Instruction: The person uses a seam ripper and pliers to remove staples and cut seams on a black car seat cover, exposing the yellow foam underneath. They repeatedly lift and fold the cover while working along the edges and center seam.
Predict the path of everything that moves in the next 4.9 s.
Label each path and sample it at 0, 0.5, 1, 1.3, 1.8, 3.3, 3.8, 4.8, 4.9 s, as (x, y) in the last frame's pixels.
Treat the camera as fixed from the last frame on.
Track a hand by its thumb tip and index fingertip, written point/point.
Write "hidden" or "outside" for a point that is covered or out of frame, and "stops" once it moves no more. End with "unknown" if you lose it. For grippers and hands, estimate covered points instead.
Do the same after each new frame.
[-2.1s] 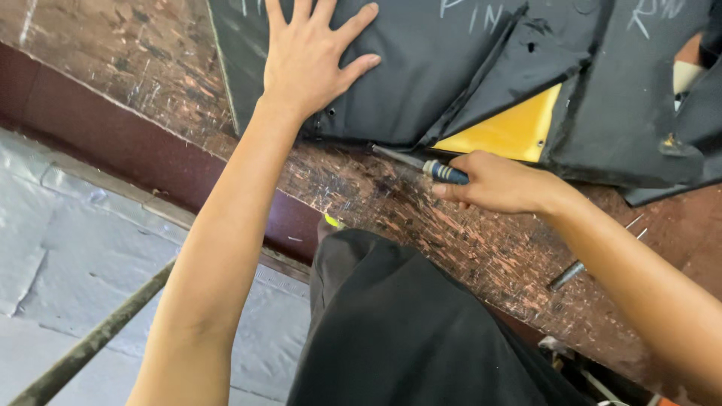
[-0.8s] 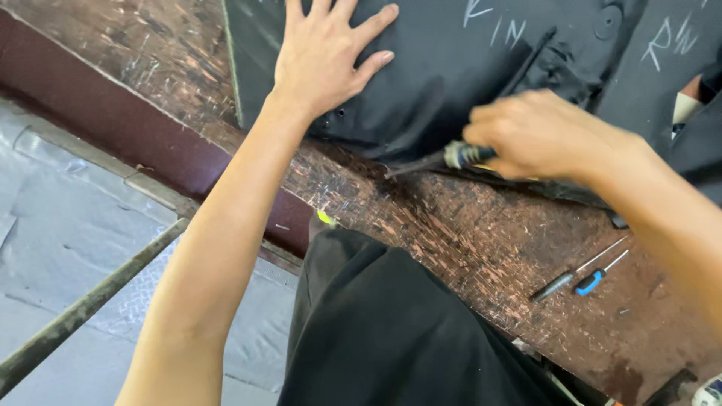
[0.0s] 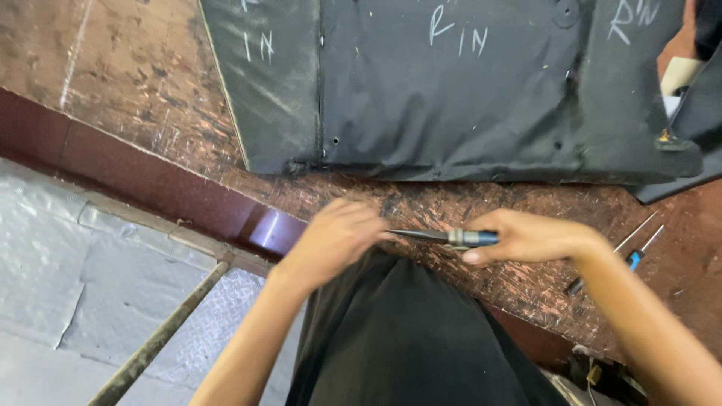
needle-nose pliers: (453, 238) (416, 220) (382, 202) (372, 195) (366, 192) (363, 203) (381, 232) (374, 168) (378, 166)
left hand: (380, 240)/(378, 234) (221, 223)/(219, 219) (192, 184)/(175, 150) (335, 62)/(329, 16) (332, 56)/(334, 19) (333, 55)/(336, 21) (343, 226)/(348, 209) (298, 69)/(288, 38) (310, 66)/(298, 34)
right hand: (464, 262)/(478, 258) (417, 243)/(421, 245) (384, 226)/(381, 222) (376, 217)/(370, 214) (366, 204)/(385, 206) (368, 210)/(379, 199) (389, 254)/(397, 249) (392, 185)/(411, 180) (408, 178)/(412, 171)

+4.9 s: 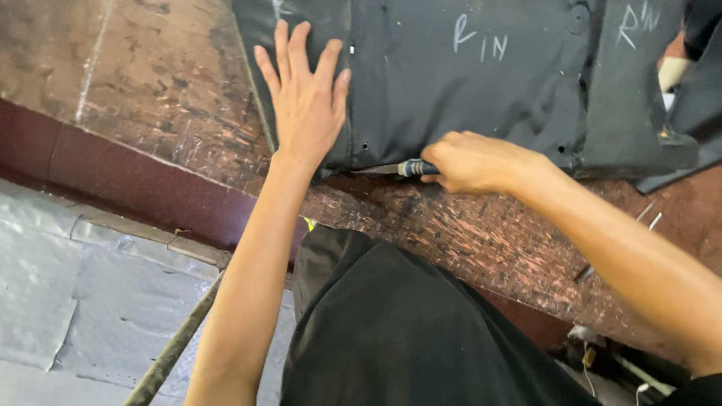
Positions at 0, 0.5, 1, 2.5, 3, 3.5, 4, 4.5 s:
needle-nose pliers: (406, 168) (410, 161) (445, 203) (432, 230) (432, 227) (478, 222) (480, 213) (483, 216)
left hand: (344, 74)/(334, 44) (340, 76)/(336, 49) (389, 197)/(397, 182) (352, 186)/(363, 198) (379, 224)/(372, 227) (187, 168)/(170, 181) (286, 69)/(263, 18) (339, 41)/(323, 4)
right hand: (437, 179)/(439, 172) (445, 155)/(440, 148) (466, 218)/(474, 208) (427, 245)/(434, 252) (427, 241)/(433, 249) (469, 235)/(481, 243) (459, 229)/(483, 220) (385, 178)/(371, 156)

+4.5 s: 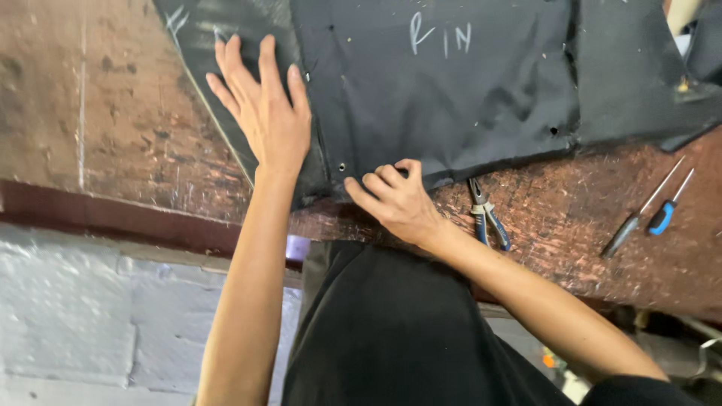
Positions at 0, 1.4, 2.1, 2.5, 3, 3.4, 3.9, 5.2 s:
black covered seat panel with yellow foam: (434, 65) (427, 61) (413, 47) (403, 47) (403, 47) (403, 47) (403, 47) (408, 12)
needle-nose pliers: (482, 211) (482, 211) (482, 211) (480, 210) (480, 211) (478, 211) (508, 218) (586, 196)
left hand: (293, 71)/(267, 39) (317, 66)/(321, 51) (279, 28)/outside (396, 165)/(400, 136) (411, 182)/(414, 135) (411, 181)/(413, 136) (417, 183)/(417, 142) (428, 172)/(407, 163)
right hand: (366, 198)/(347, 180) (437, 57)/(443, 33) (530, 182)/(534, 170) (463, 221)/(497, 195) (465, 217)/(495, 197) (466, 218)/(492, 199) (500, 225)/(513, 208) (632, 162)/(623, 154)

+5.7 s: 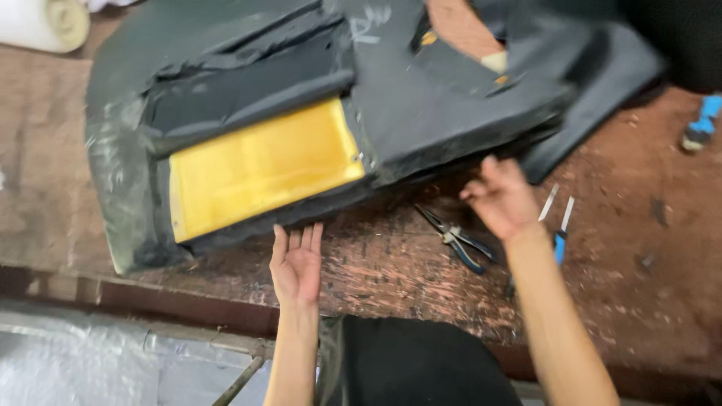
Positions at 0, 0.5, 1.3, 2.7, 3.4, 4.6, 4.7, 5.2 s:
black covered seat panel with yellow foam: (265, 96) (208, 26) (255, 71) (282, 135) (226, 124) (213, 52) (219, 48) (244, 37)
left hand: (275, 231)/(286, 216) (212, 164)/(204, 162) (277, 218)/(274, 220) (188, 278)/(165, 273) (166, 231)/(168, 225) (310, 103)/(308, 45) (340, 114)/(334, 50) (325, 106)/(324, 100)
right hand: (489, 157)/(497, 165) outside (507, 107)/(499, 126) (450, 244)/(463, 215) (289, 225)/(292, 211) (278, 166)/(281, 159) (278, 169)/(282, 164) (274, 172)/(277, 168)

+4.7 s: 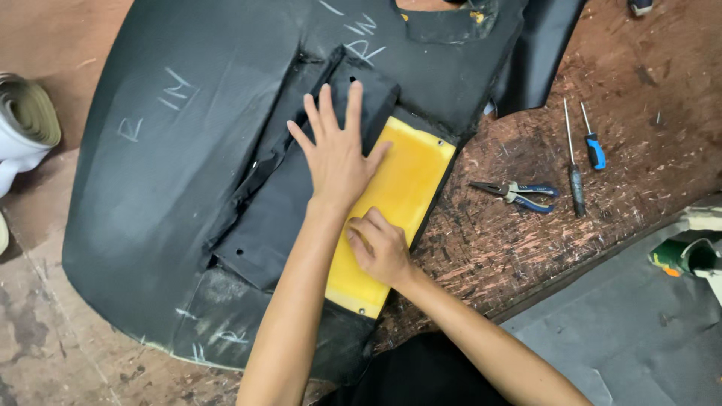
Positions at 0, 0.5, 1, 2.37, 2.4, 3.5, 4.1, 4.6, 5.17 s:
black covered seat panel with yellow foam: (271, 152) (311, 123) (337, 120) (288, 157) (287, 162) (286, 209) stops
needle-nose pliers: (512, 192) (512, 192) (512, 192) (512, 192) (512, 192) (519, 210) stops
left hand: (378, 146)/(348, 89) (357, 147)/(352, 142) (554, 298)/(565, 275) (276, 363)/(273, 361) (272, 371)/(269, 368) (424, 210)/(404, 181) (423, 214)/(404, 185) (422, 212)/(390, 187) (388, 190)/(372, 168)
right hand: (351, 232)/(352, 225) (356, 237)/(357, 232) (470, 198)/(463, 200) (423, 18)/(450, 30) (426, 25)/(453, 38) (509, 206)/(545, 195) (581, 143)/(615, 121) (568, 158)/(595, 148) (565, 180)/(566, 159)

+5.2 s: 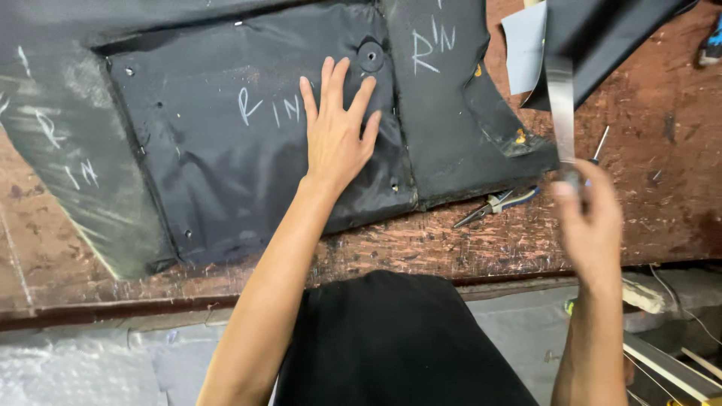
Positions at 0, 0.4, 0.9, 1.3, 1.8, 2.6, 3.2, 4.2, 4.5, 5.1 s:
long black-handled screwdriver: (566, 160) (443, 158) (436, 169) (448, 139) (487, 115) (483, 113) (480, 107) (584, 133) (581, 125) (563, 134)
left hand: (375, 118)/(369, 84) (377, 116)/(369, 80) (375, 116)/(367, 80) (373, 116)/(365, 80) (372, 109)/(370, 78) (368, 99)/(364, 71) (365, 99)/(357, 70) (367, 102)/(355, 72) (364, 110)/(355, 80) (366, 104)/(355, 77)
right hand: (553, 185)/(565, 165) (454, 187)/(451, 159) (446, 204)/(443, 173) (460, 155)/(450, 136) (516, 125)/(493, 108) (494, 122)/(507, 109) (479, 115)/(499, 94) (577, 149)/(575, 155) (573, 139)/(589, 131) (593, 163)/(629, 148)

